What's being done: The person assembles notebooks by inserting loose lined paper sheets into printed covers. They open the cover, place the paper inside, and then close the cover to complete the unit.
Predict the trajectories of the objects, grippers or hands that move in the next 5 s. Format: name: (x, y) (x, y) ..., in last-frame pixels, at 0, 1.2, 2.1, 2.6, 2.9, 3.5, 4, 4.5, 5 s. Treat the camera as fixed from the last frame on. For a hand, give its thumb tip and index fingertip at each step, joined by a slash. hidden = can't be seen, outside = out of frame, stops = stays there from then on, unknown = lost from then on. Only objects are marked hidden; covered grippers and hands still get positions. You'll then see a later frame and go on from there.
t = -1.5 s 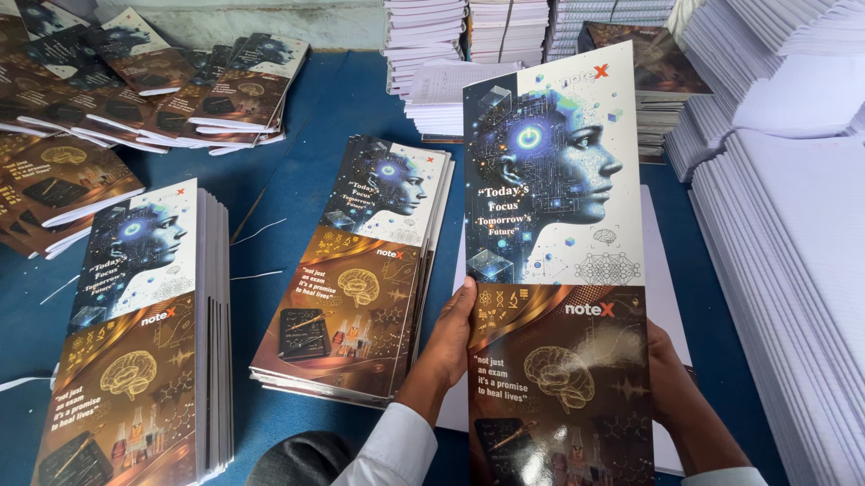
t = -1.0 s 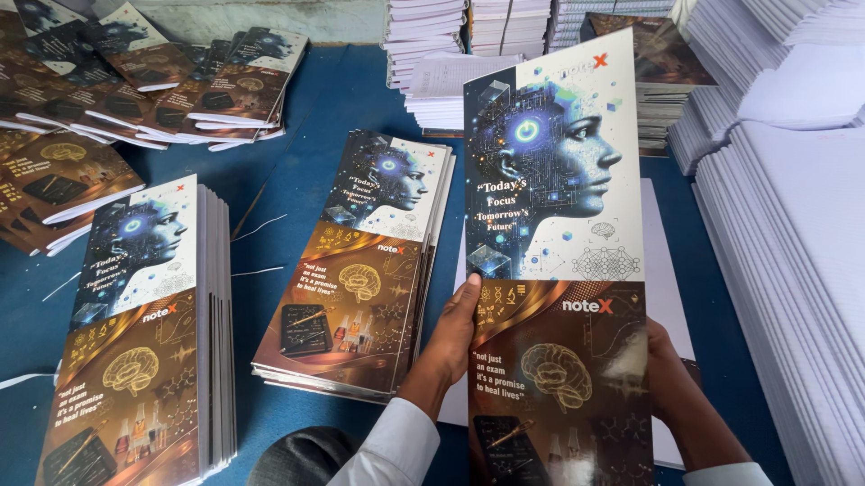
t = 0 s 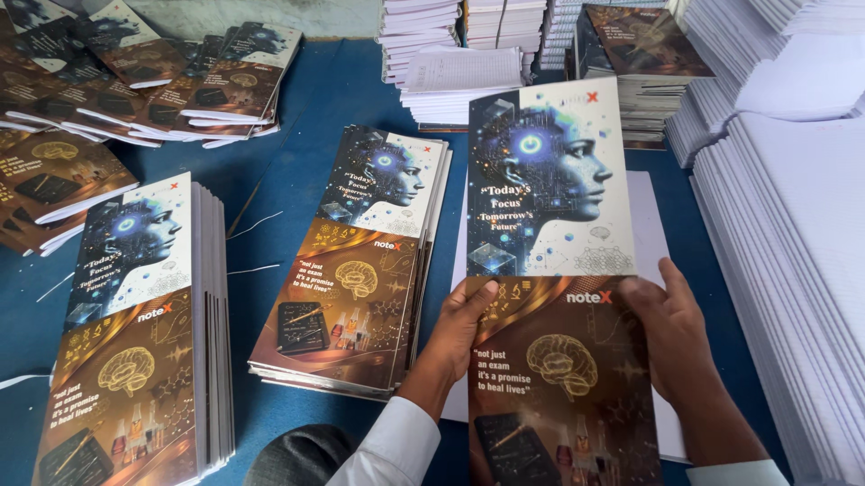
assembled noteX notebook: (556, 278) (544, 281) (146, 251) (76, 296) (105, 330) (118, 327) (127, 325) (134, 324) (132, 320)
left hand: (494, 282)/(501, 286) (485, 317)/(481, 275) (84, 280)/(90, 248) (14, 325)/(24, 303) (54, 351)/(63, 335) (68, 346)/(53, 344) (82, 349)/(62, 349) (96, 339)/(41, 324) (249, 249)/(228, 218)
right hand: (632, 284)/(657, 266) (618, 285)/(600, 272) (552, 342)/(567, 323) (549, 353)/(567, 326) (557, 367)/(576, 334) (555, 374)/(570, 337) (554, 376)/(569, 337) (546, 367)/(562, 335) (542, 373)/(557, 335)

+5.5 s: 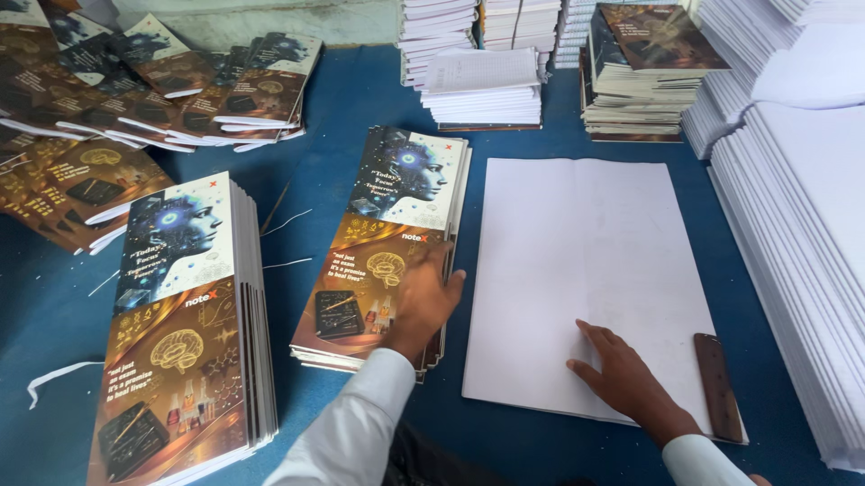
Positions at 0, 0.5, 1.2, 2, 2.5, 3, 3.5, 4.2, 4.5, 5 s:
left hand: (460, 274)/(447, 243) (488, 345)/(482, 320) (499, 324)/(499, 332) (508, 323)/(500, 330) (506, 321)/(501, 329) (507, 322)/(501, 328) (507, 321)/(502, 330) (495, 316)/(473, 302) (496, 295)/(483, 291) (498, 302)/(494, 307)
right hand: (571, 363)/(583, 326) (571, 367)/(581, 326) (541, 371)/(548, 349) (529, 369)/(526, 367) (523, 374)/(522, 370) (524, 379)/(524, 366) (530, 370)/(526, 371) (535, 359)/(546, 369) (542, 341)/(547, 369) (539, 356)/(541, 362)

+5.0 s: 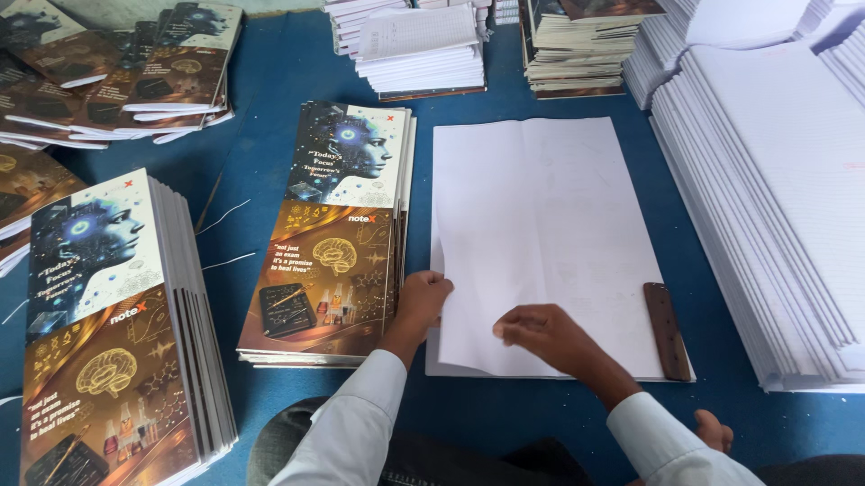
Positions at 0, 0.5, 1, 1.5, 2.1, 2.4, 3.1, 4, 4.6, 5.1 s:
bundle of lined paper: (797, 173) (797, 173) (797, 173) (797, 173) (797, 173) (797, 173) outside outside outside outside
flat dark wooden stick: (666, 331) (669, 319) (666, 313) (666, 313) (673, 314) stops
left hand: (454, 280)/(452, 286) (449, 275)/(443, 289) (436, 274)/(425, 288) (431, 270)/(422, 280) (437, 286)/(426, 276) (446, 308)/(419, 287) (438, 301)/(410, 265) (440, 283)/(429, 268) (445, 276)/(442, 264) (450, 276)/(452, 261)
right hand: (498, 330)/(502, 336) (642, 307)/(671, 291) (656, 310)/(668, 285) (645, 305)/(665, 284) (753, 238)/(795, 210) (786, 248)/(834, 220) (802, 262)/(836, 251) (833, 224)/outside (805, 232)/outside (829, 215)/outside

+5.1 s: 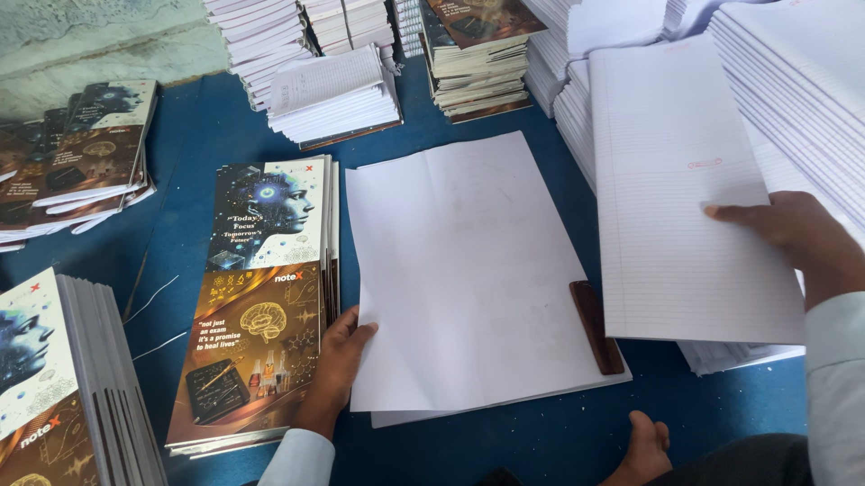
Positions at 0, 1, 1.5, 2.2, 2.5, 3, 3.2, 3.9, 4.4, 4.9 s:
white index sheet: (464, 267) (431, 285) (415, 289) (408, 290) (408, 294) (420, 286) (441, 275) (478, 280) (471, 281) (464, 279)
bundle of lined paper: (679, 186) (499, 252) (478, 268) (475, 273) (476, 277) (483, 278) (504, 276) (512, 298) (517, 313) (523, 328)
left hand: (374, 325)/(378, 308) (353, 315)/(363, 305) (363, 321)/(373, 307) (365, 318)/(376, 303) (377, 321)/(387, 305) (433, 319)/(439, 300) (470, 320)/(468, 300) (433, 307)/(433, 289) (441, 316)/(434, 301) (409, 290)/(419, 286)
right hand: (711, 211)/(748, 216) (532, 255)/(538, 241) (508, 278)/(520, 261) (513, 286)/(521, 273) (515, 286)/(522, 279) (514, 293)/(518, 291) (515, 294)/(518, 292) (510, 299)/(516, 294) (508, 297)/(513, 295) (509, 301)/(508, 289)

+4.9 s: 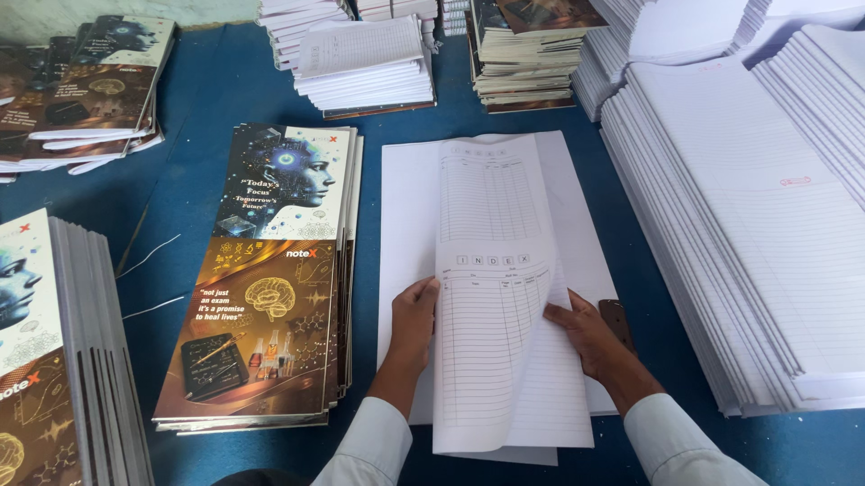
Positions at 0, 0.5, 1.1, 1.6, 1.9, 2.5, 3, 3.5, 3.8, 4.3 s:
white index sheet: (495, 277) (485, 263) (524, 236) (530, 245) (529, 248) (525, 239) (531, 239) (548, 247) (556, 264) (529, 261)
bundle of lined paper: (556, 337) (555, 272) hidden hidden hidden hidden hidden hidden hidden hidden
left hand: (436, 282)/(444, 279) (422, 268)/(429, 261) (449, 265)/(449, 236) (433, 219)/(444, 219) (449, 222)/(467, 225) (442, 216)/(465, 224) (464, 225)/(475, 226) (484, 257)/(483, 240) (491, 288)/(493, 263) (470, 269)/(472, 250)
right hand: (542, 307)/(539, 292) (533, 299)/(522, 282) (546, 271)/(537, 274) (565, 278)/(546, 265) (561, 277)/(543, 267) (559, 281)/(541, 267) (555, 285)/(544, 271) (578, 289)/(564, 242) (625, 236)/(583, 232) (584, 265)/(555, 243)

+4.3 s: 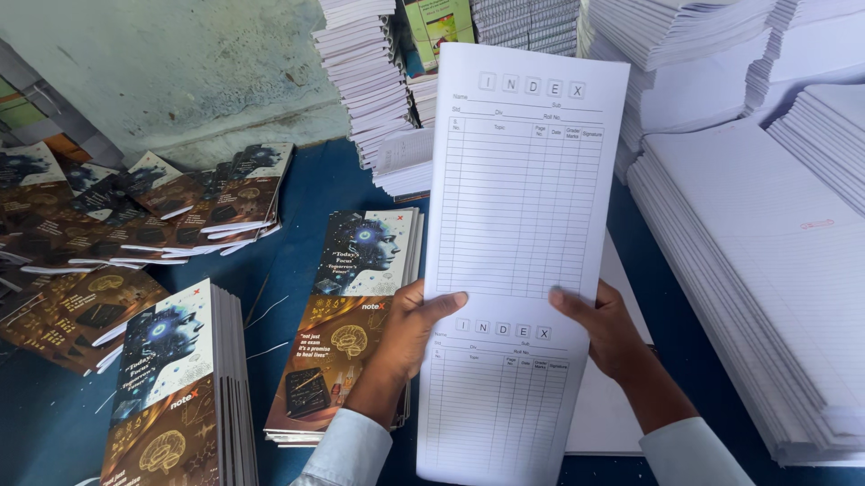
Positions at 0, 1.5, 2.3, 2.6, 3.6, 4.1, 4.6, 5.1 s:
white index sheet: (514, 294) (526, 300) (529, 308) (532, 309) (563, 326) (560, 316) (586, 280) (597, 273)
printed noteX cover: (347, 311) (346, 311) (371, 309) (400, 301) (491, 329) (487, 319) (499, 303) (513, 305)
left hand: (463, 298)/(468, 287) (394, 368)/(360, 342) (408, 334)/(404, 341) (423, 327)/(418, 331) (471, 357)/(440, 343) (475, 349)/(443, 337) (438, 319)/(439, 305) (440, 317)/(449, 300)
right hand: (556, 295)/(544, 283) (553, 301)/(555, 289) (558, 304)/(561, 291) (561, 303)/(567, 293) (573, 319)/(577, 311) (572, 315)/(575, 305) (566, 300)/(567, 290) (563, 294)/(558, 281)

